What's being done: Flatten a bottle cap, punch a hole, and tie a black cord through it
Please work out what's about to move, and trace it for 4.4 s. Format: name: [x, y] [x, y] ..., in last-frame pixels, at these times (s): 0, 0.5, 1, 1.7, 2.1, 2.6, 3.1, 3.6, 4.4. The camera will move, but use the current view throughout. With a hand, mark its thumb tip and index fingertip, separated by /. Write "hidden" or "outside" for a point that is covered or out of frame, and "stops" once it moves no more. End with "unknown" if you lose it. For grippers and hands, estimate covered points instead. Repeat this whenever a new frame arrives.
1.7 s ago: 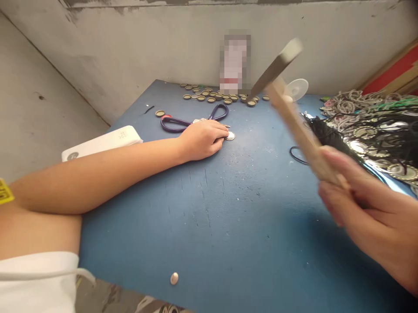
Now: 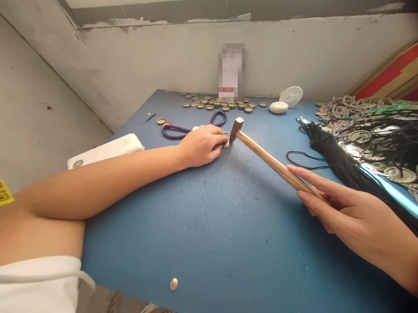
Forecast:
wooden-handled hammer: [270, 161] [270, 161] [270, 161] [267, 163] [267, 161] [269, 161] [301, 124] [267, 161] [292, 135]
right hand: [299, 195]/[289, 171] [298, 194]/[286, 171] [299, 194]/[286, 172] [299, 196]/[285, 171] [297, 197]/[280, 173] [299, 196]/[282, 172] [317, 189]/[317, 153] [301, 194]/[283, 172] [315, 193]/[307, 160]

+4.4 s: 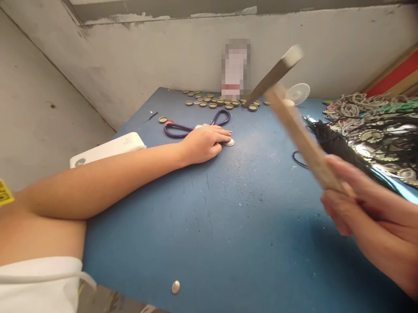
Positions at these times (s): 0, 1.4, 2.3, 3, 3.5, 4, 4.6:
wooden-handled hammer: [299, 134] [293, 140] [275, 162] [272, 162] [272, 161] [275, 161] [302, 135]
right hand: [323, 195]/[314, 160] [323, 196]/[314, 163] [306, 193]/[289, 168] [303, 195]/[286, 171] [304, 193]/[285, 170] [310, 194]/[294, 168] [320, 193]/[314, 160]

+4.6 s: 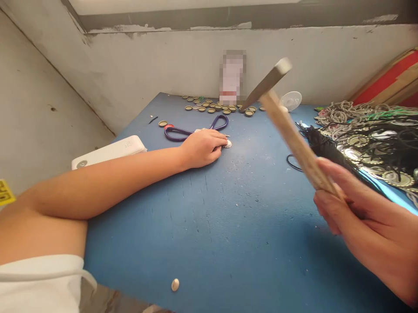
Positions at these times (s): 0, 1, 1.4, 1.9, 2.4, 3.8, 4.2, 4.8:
wooden-handled hammer: [294, 139] [270, 165] [273, 155] [295, 135] [278, 151] [270, 165] hidden hidden
right hand: [312, 193]/[306, 163] [297, 195]/[282, 174] [305, 195]/[295, 169] [312, 192]/[306, 165] [303, 199]/[291, 174] [300, 195]/[284, 175] unknown

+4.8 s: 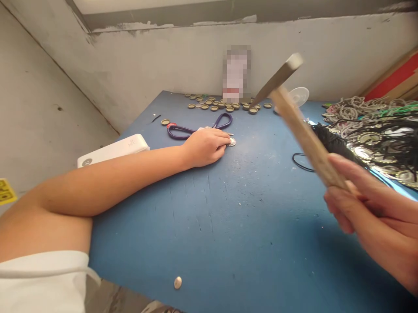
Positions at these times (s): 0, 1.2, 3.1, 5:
wooden-handled hammer: hidden [322, 117] hidden [311, 121]

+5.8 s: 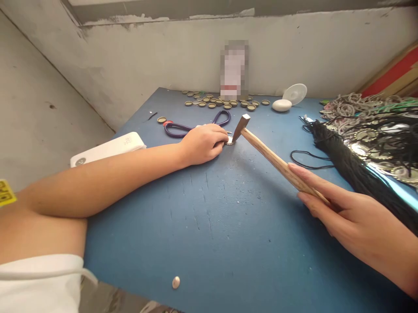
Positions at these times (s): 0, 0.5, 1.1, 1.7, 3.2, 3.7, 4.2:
wooden-handled hammer: [274, 160] [288, 147] [307, 128] hidden [272, 160] [279, 158] [277, 157]

